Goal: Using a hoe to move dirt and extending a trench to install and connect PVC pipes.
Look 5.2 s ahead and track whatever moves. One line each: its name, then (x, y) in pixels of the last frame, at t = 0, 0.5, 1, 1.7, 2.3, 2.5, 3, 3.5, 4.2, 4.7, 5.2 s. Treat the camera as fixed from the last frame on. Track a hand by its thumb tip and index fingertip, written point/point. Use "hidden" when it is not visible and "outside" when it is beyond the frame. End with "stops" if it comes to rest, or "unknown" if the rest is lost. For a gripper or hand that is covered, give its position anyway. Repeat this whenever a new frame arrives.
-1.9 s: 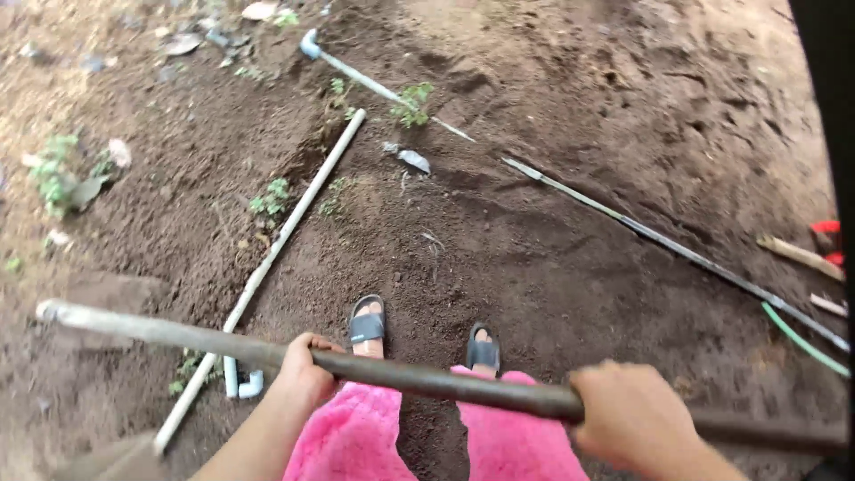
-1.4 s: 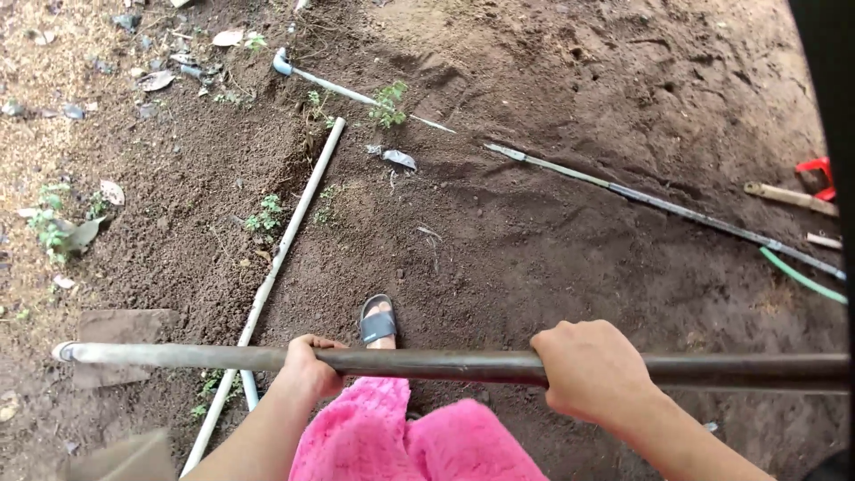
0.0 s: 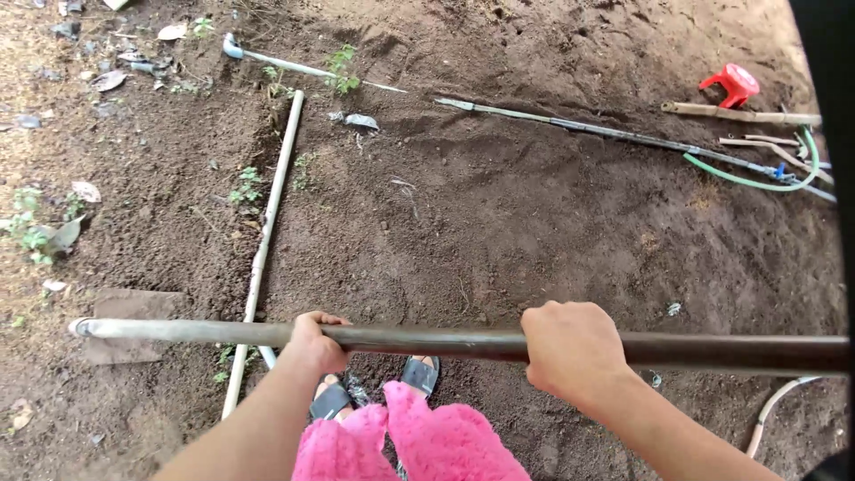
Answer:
long-handled hoe: (371, 339) (341, 395) (367, 417) (382, 448) (334, 437) (381, 449) (334, 439) (450, 456) (423, 454) (318, 436) (434, 458)
left hand: (331, 316)/(322, 321) (291, 345)/(293, 357) (409, 396)/(403, 408) (346, 438)/(344, 417) (283, 402)/(272, 413) (336, 413)/(333, 416) (301, 434)/(294, 408) (415, 419)/(406, 431) (383, 418)/(382, 424) (258, 389)/(255, 408) (393, 413)/(391, 431)
right hand: (543, 355)/(542, 346) (514, 444)/(514, 441) outside outside (501, 447)/(486, 444) (548, 480)/outside (507, 437)/(509, 449) outside outside (489, 444)/(486, 450) (611, 478)/(602, 477)

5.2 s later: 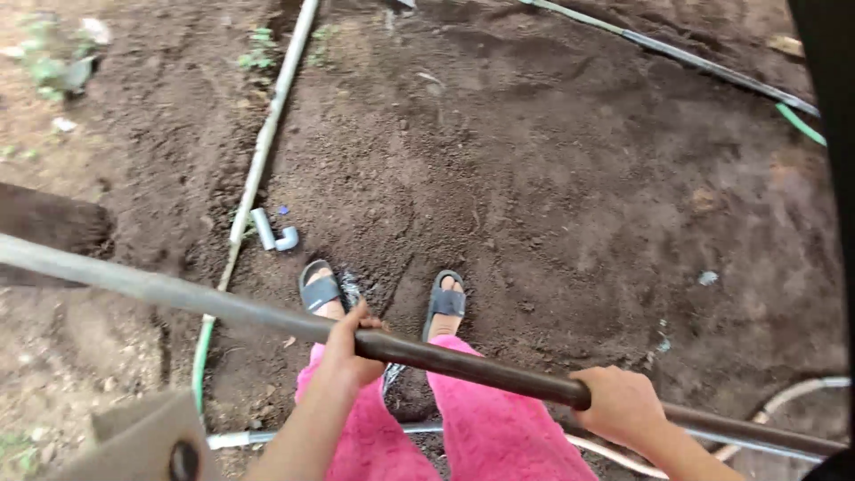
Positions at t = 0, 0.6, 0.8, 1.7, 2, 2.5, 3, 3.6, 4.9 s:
long-handled hoe: (394, 350) (394, 375) (407, 376) (359, 400) (286, 365) (324, 409) (360, 421) (268, 412) (362, 444)
left hand: (362, 300)/(357, 317) (361, 343)/(349, 337) (366, 332)/(365, 344) (337, 366)/(330, 369) (263, 315)/(249, 330) (296, 384)/(290, 375) (324, 377)/(330, 393) (245, 372)/(230, 380) (323, 407)/(314, 412)
right hand: (578, 408)/(570, 405) (571, 423)/(567, 414) (588, 402)/(587, 400) (533, 455)/(529, 451) (449, 431)/(454, 429) (489, 453)/(499, 458) outside/(529, 476) (438, 448)/(441, 443) outside

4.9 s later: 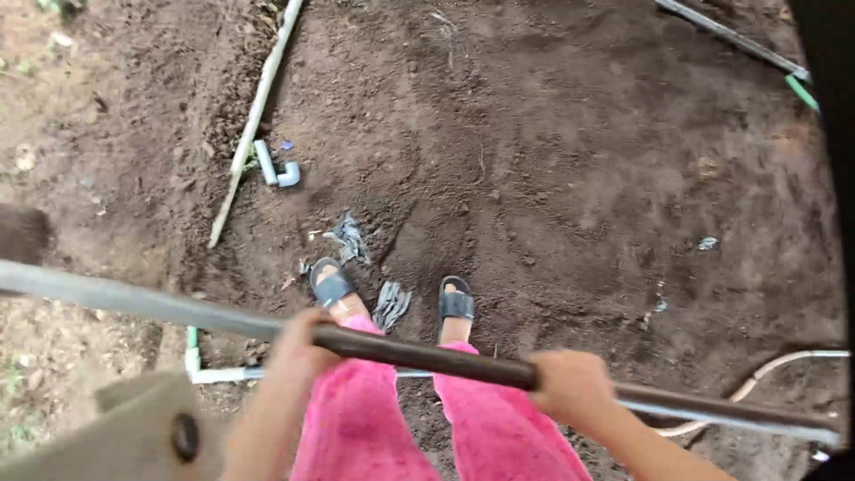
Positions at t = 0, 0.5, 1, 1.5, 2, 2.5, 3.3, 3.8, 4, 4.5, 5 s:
long-handled hoe: (361, 345) (369, 349) (271, 313) (375, 358) (332, 293) (336, 279) (370, 222) (467, 199) (441, 168) (457, 134) (386, 144)
left hand: (321, 308)/(312, 312) (338, 307)/(330, 313) (233, 266)/(227, 275) (345, 301)/(334, 311) (293, 254)/(298, 256) (301, 235)/(295, 240) (336, 202)/(336, 197) (433, 163)/(426, 169) (416, 176)/(416, 150) (419, 132)/(414, 115) (354, 130)/(348, 132)
right hand: (525, 390)/(527, 391) (526, 411)/(536, 405) (435, 368)/(446, 362) (539, 412)/(539, 407) (459, 367)/(480, 369) (495, 353)/(496, 356) (512, 281)/(528, 285) (619, 256)/(624, 255) (572, 215)/(589, 227) (593, 182)/(591, 187) (538, 176)/(530, 179)

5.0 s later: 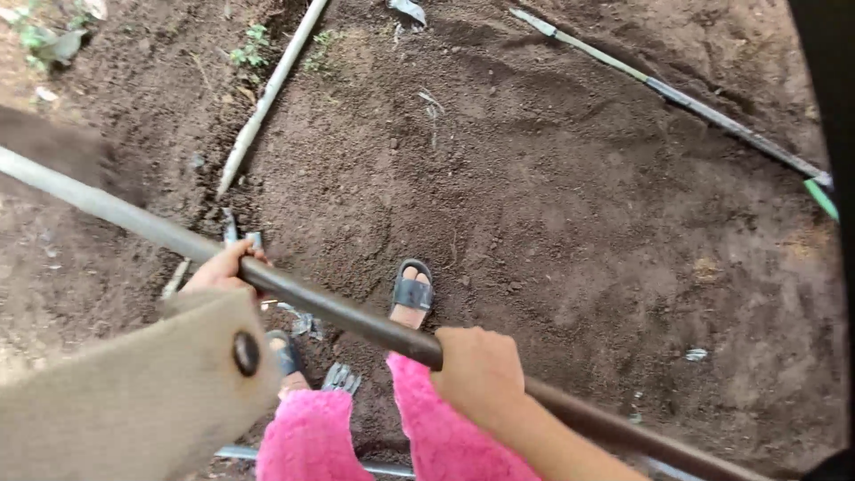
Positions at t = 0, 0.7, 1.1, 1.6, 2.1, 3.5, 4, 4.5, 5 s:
long-handled hoe: (294, 293) (206, 385) (214, 467) (168, 450) outside outside outside outside outside
left hand: (279, 254)/(273, 255) (159, 333)/(157, 340) (195, 413)/(184, 423) (162, 392)/(154, 401) outside outside outside outside outside
right hand: (446, 362)/(439, 362) (393, 452)/(398, 447) outside outside outside outside outside outside outside

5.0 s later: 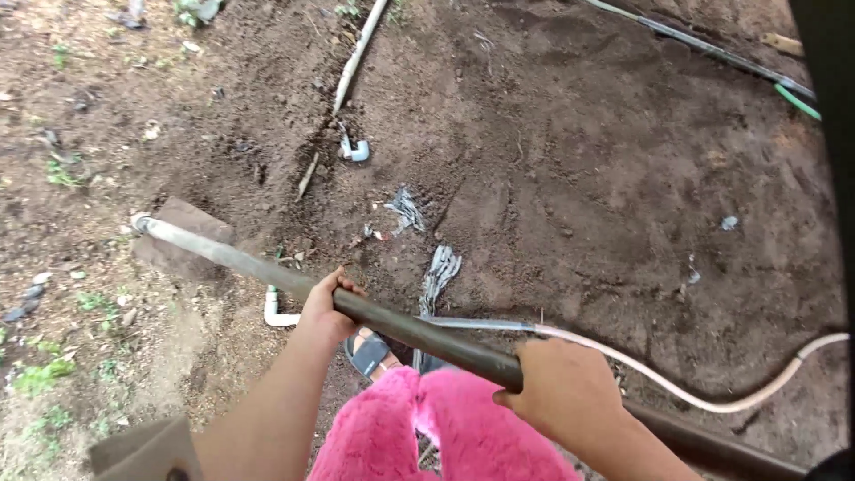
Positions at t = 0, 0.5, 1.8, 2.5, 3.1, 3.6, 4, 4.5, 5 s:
long-handled hoe: (371, 314) (396, 334) (403, 364) (448, 394) (454, 386) (353, 337) (471, 407) (370, 342) (455, 390)
left hand: (345, 267)/(340, 276) (365, 289)/(357, 301) (365, 323)/(361, 334) (419, 351)/(411, 358) (411, 337)/(413, 352) (306, 288)/(299, 299) (434, 356)/(429, 377) (289, 306)/(285, 307) (423, 351)/(417, 356)
right hand: (491, 401)/(519, 383) (544, 413)/(542, 411) (543, 420)/(552, 424) (617, 467)/(618, 462) (619, 466)/(622, 460) (504, 398)/(510, 397) outside (495, 387)/(496, 389) (627, 467)/(625, 467)

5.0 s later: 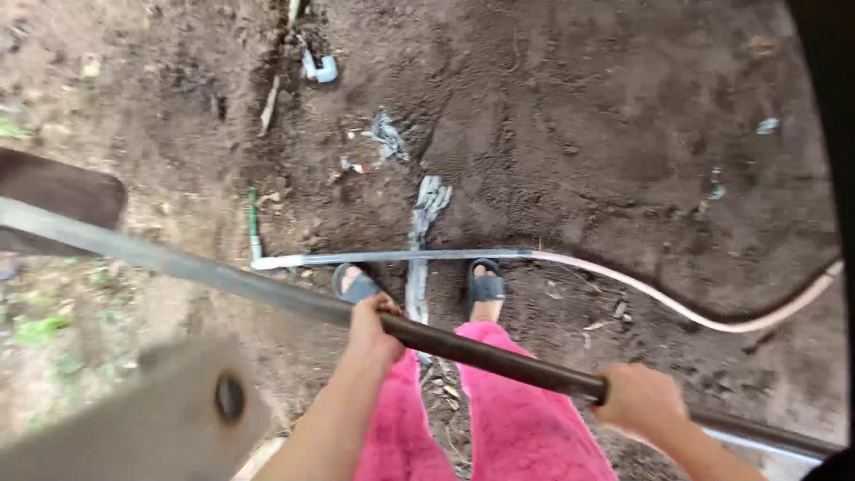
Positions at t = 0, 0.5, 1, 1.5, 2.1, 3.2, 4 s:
long-handled hoe: (421, 337) (364, 318) (310, 328) (452, 333) (300, 242) (416, 303) (407, 268)
left hand: (388, 297)/(381, 303) (323, 302)/(330, 288) (286, 328)/(281, 311) (419, 296)/(415, 302) (262, 215)/(260, 208) (391, 256)/(392, 262) (388, 221)/(382, 232)
right hand: (601, 409)/(600, 410) (512, 386)/(514, 379) (497, 355)/(508, 360) (626, 407)/(639, 408) (458, 335)/(464, 338) (580, 411)/(577, 403) (560, 384)/(568, 386)

